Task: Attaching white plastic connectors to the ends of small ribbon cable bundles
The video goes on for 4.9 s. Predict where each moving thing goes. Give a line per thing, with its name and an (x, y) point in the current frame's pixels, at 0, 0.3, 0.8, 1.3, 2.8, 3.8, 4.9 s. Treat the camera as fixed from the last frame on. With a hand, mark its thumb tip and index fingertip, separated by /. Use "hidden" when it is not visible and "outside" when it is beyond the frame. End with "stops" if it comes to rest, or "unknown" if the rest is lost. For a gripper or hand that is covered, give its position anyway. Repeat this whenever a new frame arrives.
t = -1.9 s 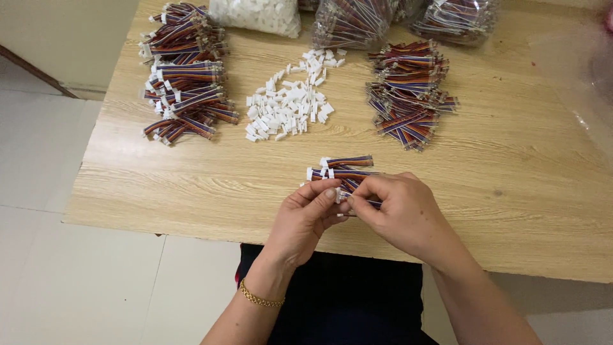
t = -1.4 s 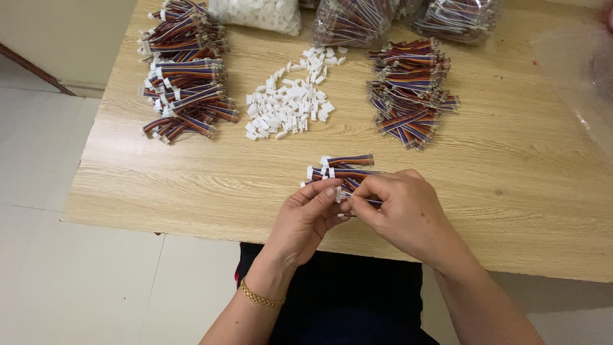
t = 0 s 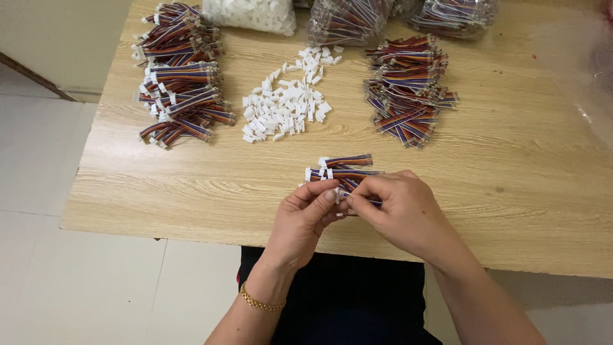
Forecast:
multicolored ribbon cable: (362, 199) (363, 199) (362, 199) (362, 200) (358, 190) (355, 121) (356, 105)
white plastic connector: (337, 195) (337, 195) (337, 196) (337, 196) (338, 186) (337, 119) (340, 98)
left hand: (333, 192)/(337, 181) (332, 193)/(336, 183) (332, 195)/(335, 184) (332, 195)/(335, 184) (337, 188)/(341, 179) (335, 121)/(336, 113) (338, 98)/(341, 89)
right hand: (351, 199)/(356, 205) (352, 200)/(354, 205) (352, 200)/(354, 204) (351, 200)/(356, 205) (353, 187)/(359, 196) (359, 110)/(363, 118) (358, 94)/(366, 101)

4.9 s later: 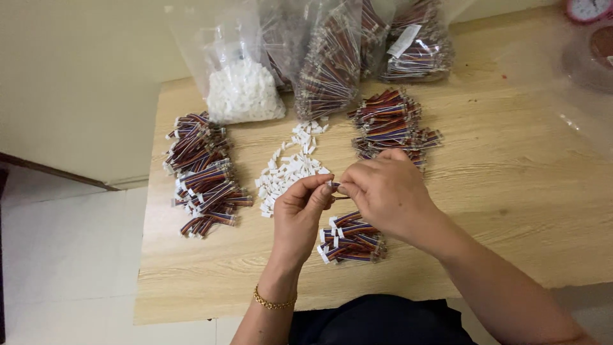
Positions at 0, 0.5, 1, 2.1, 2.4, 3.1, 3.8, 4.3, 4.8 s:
multicolored ribbon cable: (343, 190) (336, 190) (334, 185) (345, 198) (343, 199) (343, 196) (346, 232) (340, 186) (346, 183)
white plastic connector: (329, 185) (323, 186) (320, 180) (331, 191) (329, 193) (326, 193) (321, 188) (317, 185) (318, 182)
left hand: (327, 186)/(329, 176) (321, 188)/(323, 181) (317, 184)/(320, 174) (329, 193)/(332, 182) (327, 195)/(331, 185) (323, 197)/(325, 183) (337, 242)/(340, 230) (308, 183)/(315, 177) (321, 197)/(323, 200)
right hand: (341, 185)/(350, 187) (332, 186)/(340, 185) (333, 186)/(338, 187) (350, 197)/(360, 206) (341, 195)/(351, 205) (338, 196)/(354, 204) (345, 232)/(366, 242) (350, 190)/(354, 197) (354, 192)/(358, 195)

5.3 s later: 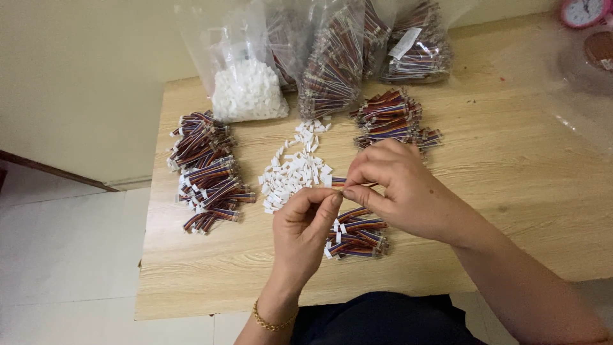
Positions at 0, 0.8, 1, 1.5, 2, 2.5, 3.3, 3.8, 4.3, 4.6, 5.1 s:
multicolored ribbon cable: (345, 182) (340, 188) (342, 189) (345, 189) (344, 189) (341, 187) (345, 189) (345, 189) (342, 187) (343, 188) (340, 200)
white plastic connector: (328, 181) (323, 184) (328, 187) (331, 191) (330, 191) (328, 190) (333, 191) (335, 192) (332, 191) (334, 191) (331, 200)
left hand: (337, 196)/(339, 194) (322, 189)/(323, 182) (327, 192)/(333, 179) (330, 197)/(333, 182) (329, 197)/(330, 182) (326, 197)/(330, 181) (334, 196)/(334, 181) (337, 197)/(336, 182) (333, 195)/(332, 180) (336, 197)/(334, 181) (332, 207)/(329, 193)
right hand: (345, 189)/(353, 194) (347, 211)/(346, 212) (346, 207)/(347, 206) (349, 198)/(357, 203) (347, 195)/(357, 199) (344, 192)/(354, 199) (348, 194)/(359, 199) (350, 192)/(355, 195) (348, 191)/(352, 193) (348, 190)/(354, 192) (341, 201)/(346, 206)

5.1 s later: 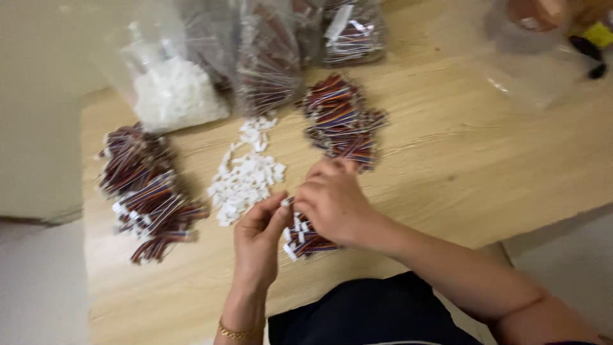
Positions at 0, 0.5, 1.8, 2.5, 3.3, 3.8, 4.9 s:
white plastic connector: (285, 202) (293, 216) hidden hidden hidden hidden (286, 202)
multicolored ribbon cable: hidden (355, 151) (292, 186) (298, 197) (301, 181) (301, 179) (301, 222)
left hand: (287, 210)/(282, 196) (292, 219)/(287, 209) (284, 173)/(293, 174) (302, 192)/(307, 192) (294, 194)/(304, 197) (285, 199)/(290, 200) (295, 226)/(296, 229)
right hand: (294, 203)/(301, 206) (358, 158)/(356, 147) (301, 174)/(294, 161) (292, 177)/(288, 173) (306, 162)/(307, 158) (319, 160)/(310, 144) (305, 220)/(311, 218)

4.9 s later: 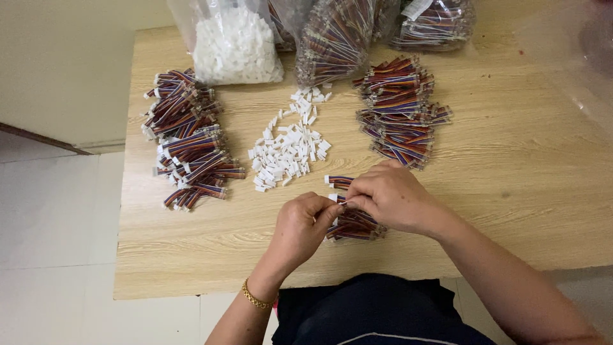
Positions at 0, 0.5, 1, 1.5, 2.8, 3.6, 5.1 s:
multicolored ribbon cable: (345, 203) (339, 214) (333, 191) (340, 195) (363, 212) (362, 211) (351, 206)
white plastic connector: hidden hidden hidden (287, 183) (337, 207) (336, 207) (333, 203)
left hand: (340, 206)/(338, 209) (335, 219)/(336, 219) (291, 186)/(286, 179) (297, 188)/(294, 184) (332, 210)/(339, 195) (331, 210)/(335, 197) (330, 207)/(333, 194)
right hand: (350, 202)/(355, 202) (342, 214)/(346, 215) (336, 190)/(337, 196) (344, 194)/(345, 201) (358, 216)/(364, 219) (358, 213)/(362, 217) (354, 207)/(362, 213)

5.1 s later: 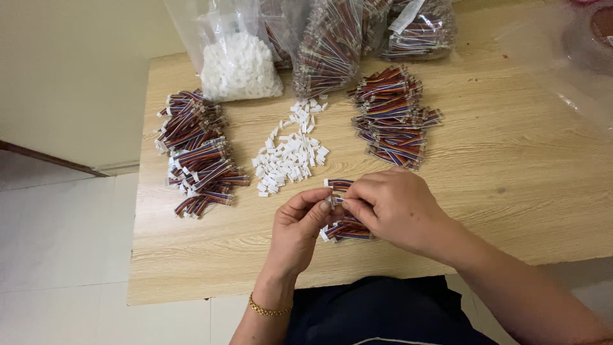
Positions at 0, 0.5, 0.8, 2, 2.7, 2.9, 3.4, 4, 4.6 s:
left hand: (326, 204)/(329, 192) (331, 207)/(332, 193) (329, 205)/(330, 194) (335, 204)/(335, 192) (339, 205)/(338, 191) (342, 205)/(342, 193) (342, 206)/(342, 193) (340, 204)/(341, 193) (336, 200)/(337, 192)

